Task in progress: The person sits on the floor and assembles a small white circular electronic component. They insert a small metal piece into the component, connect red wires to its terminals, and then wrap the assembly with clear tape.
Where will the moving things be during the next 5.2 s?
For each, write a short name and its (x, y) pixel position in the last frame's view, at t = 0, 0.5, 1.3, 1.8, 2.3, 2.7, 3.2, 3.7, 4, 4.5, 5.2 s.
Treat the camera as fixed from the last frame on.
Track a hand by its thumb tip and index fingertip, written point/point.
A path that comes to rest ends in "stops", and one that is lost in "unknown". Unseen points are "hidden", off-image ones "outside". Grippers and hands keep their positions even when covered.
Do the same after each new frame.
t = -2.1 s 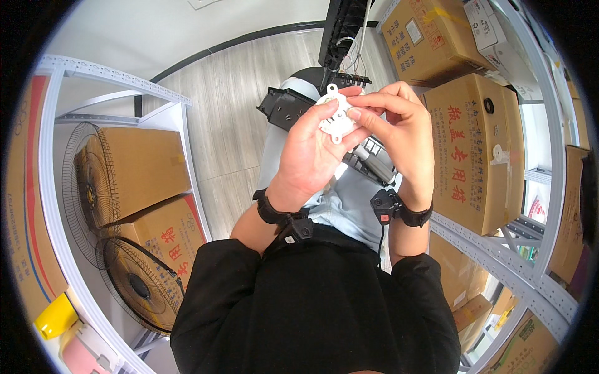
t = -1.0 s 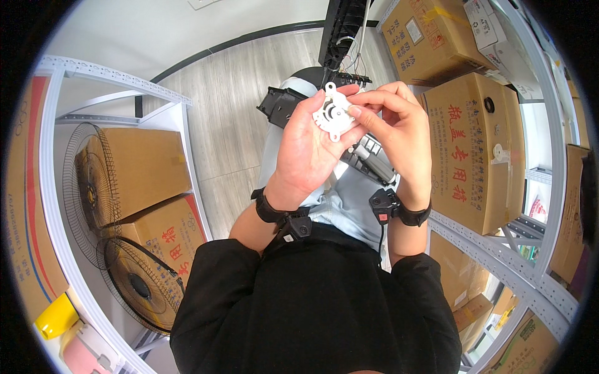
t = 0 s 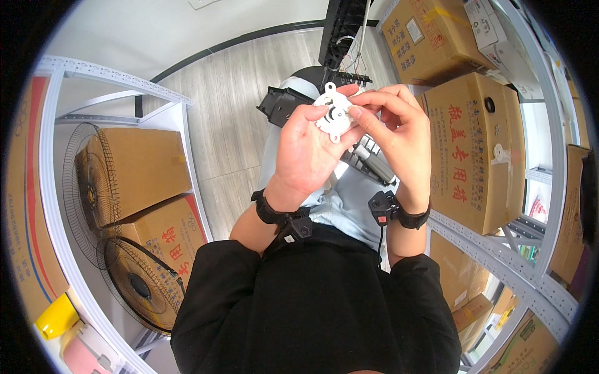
white round plastic switch component: (333, 113) (280, 95) (320, 111) (324, 111) (324, 113) (323, 113) (323, 113) (323, 113) (323, 113) (270, 99) (282, 94)
left hand: (320, 104)/(353, 88) (264, 91)/(297, 67) (299, 99)/(337, 82) (309, 102)/(345, 83) (306, 106)/(345, 85) unknown
right hand: (355, 113)/(358, 99) (363, 107)/(364, 97) (345, 118)/(346, 100) (350, 118)/(350, 102) (349, 119)/(348, 102) (347, 119)/(348, 103) (348, 119)/(348, 104) (347, 118)/(347, 103) (347, 118)/(347, 103) (397, 95)/(397, 85) (361, 71)/(359, 70)

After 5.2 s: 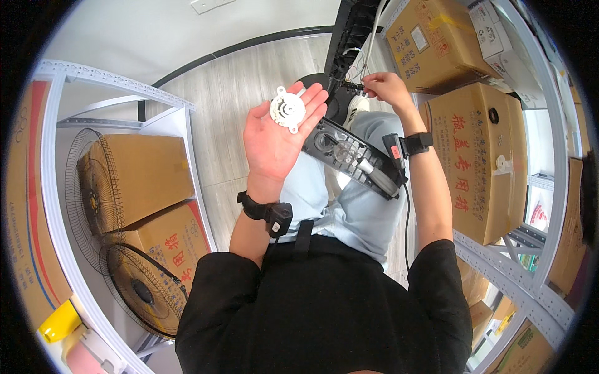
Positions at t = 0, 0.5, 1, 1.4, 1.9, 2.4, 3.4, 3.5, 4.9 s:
white round plastic switch component: (287, 109) (291, 111) (297, 111) (306, 113) (310, 101) (327, 108) (332, 113) (333, 113) (338, 116)
red wire with brass terminal: hidden hidden hidden (352, 89) (346, 87) (353, 94) (364, 127) (364, 128) (374, 104)
left hand: (265, 103)/(300, 84) (272, 102)/(304, 86) (281, 101)/(312, 87) (292, 102)/(319, 90) (313, 95)/(320, 86) (327, 101)/(342, 95) (322, 96)/(347, 100) (321, 95)/(347, 99) (325, 104)/(350, 96)
right hand: (366, 82)/(363, 80) (358, 71)/(360, 68) (359, 70)/(362, 71) (377, 71)/(369, 75) (383, 64)/(374, 69) (379, 63)/(370, 64) (353, 110)/(342, 101) (353, 110)/(343, 102) (374, 82)/(358, 85)

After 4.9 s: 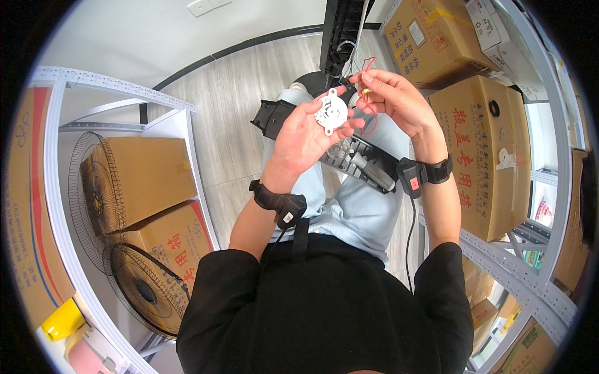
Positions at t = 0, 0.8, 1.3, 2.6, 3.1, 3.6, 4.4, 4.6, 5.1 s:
white round plastic switch component: (331, 111) (331, 112) (332, 110) (311, 94) (302, 93) (300, 86) (309, 85) stops
red wire with brass terminal: (367, 97) (352, 88) (351, 86) (362, 126) (352, 129) (311, 115) (286, 101) stops
left hand: (317, 99)/(343, 91) (315, 96)/(346, 95) (315, 94)/(345, 93) (292, 92)/(305, 72) (284, 93)/(297, 71) (287, 93)/(290, 69) (302, 97)/(298, 71) (303, 97)/(297, 69) (302, 97)/(293, 68)
right hand: (366, 75)/(351, 79) (353, 89)/(343, 90) (350, 95)/(343, 94) (346, 98)/(334, 89) (345, 112)/(333, 93) (337, 105)/(335, 97) (331, 107)/(328, 93) (330, 106)/(329, 89) (335, 102)/(332, 89)

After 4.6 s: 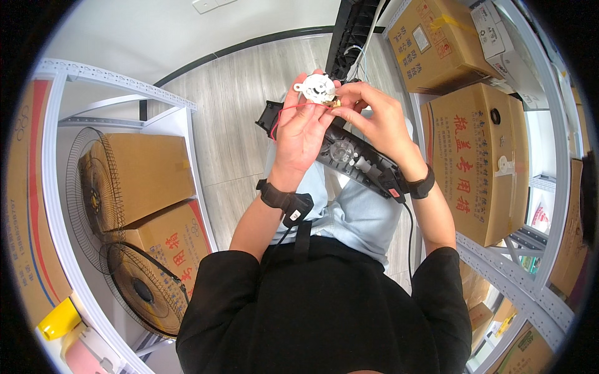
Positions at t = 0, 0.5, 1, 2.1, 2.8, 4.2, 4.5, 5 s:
red wire with brass terminal: (296, 106) (295, 107) (292, 124) (304, 140) (323, 131) (325, 141) stops
left hand: (312, 100)/(306, 72) (311, 100)/(302, 71) (316, 103)/(302, 74) (327, 113)/(309, 93) (324, 112)/(307, 88) (321, 109)/(307, 86) (326, 114)/(309, 88) (329, 115)/(312, 91)

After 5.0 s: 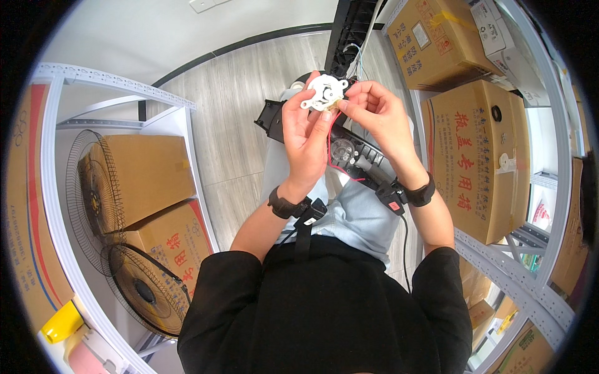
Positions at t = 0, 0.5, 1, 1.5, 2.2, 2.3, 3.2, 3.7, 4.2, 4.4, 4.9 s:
red wire with brass terminal: (329, 142) (321, 141) (317, 141) (316, 141) (315, 139) (315, 139) (315, 139) (317, 139) (320, 140) (319, 140) (323, 146)
left hand: (329, 114)/(311, 89) (319, 108)/(305, 87) (319, 104)/(304, 76) (313, 100)/(307, 75) (311, 102)/(305, 75) (311, 101)/(305, 75) (311, 101)/(306, 76) (309, 102)/(306, 77) (310, 101)/(304, 76) (313, 103)/(306, 77) (324, 111)/(306, 77)
right hand: (342, 104)/(345, 94) (333, 105)/(342, 92) (330, 101)/(341, 92) (333, 101)/(343, 91) (334, 106)/(332, 96) (334, 105)/(332, 97) (335, 105)/(331, 99) (335, 106)/(329, 100) (334, 106)/(334, 100) stops

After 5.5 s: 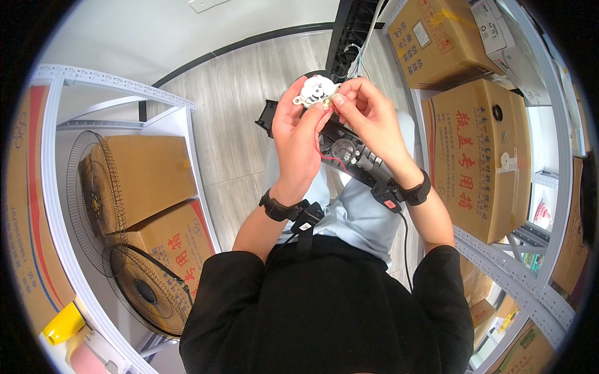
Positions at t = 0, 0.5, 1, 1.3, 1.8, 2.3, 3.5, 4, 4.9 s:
white round plastic switch component: (317, 92) (317, 89) (320, 89) (321, 89) (323, 91) (327, 93) (323, 100) (324, 100) (341, 112)
red wire with brass terminal: (317, 142) (321, 135) (322, 127) (321, 131) (322, 127) (329, 127) (331, 135) (334, 133) (343, 147)
left hand: (318, 104)/(304, 78) (317, 101)/(303, 75) (316, 100)/(305, 76) (315, 99)/(308, 75) (320, 101)/(309, 75) (324, 105)/(314, 75) (331, 112)/(321, 82) (332, 112)/(320, 80) (345, 121)/(335, 86)
right hand: (332, 103)/(338, 95) (329, 111)/(343, 98) (339, 107)/(343, 98) (339, 102)/(344, 95) (334, 111)/(345, 99) (341, 110)/(350, 99) (343, 105)/(335, 88) (343, 106)/(335, 88) (349, 96)/(344, 92)

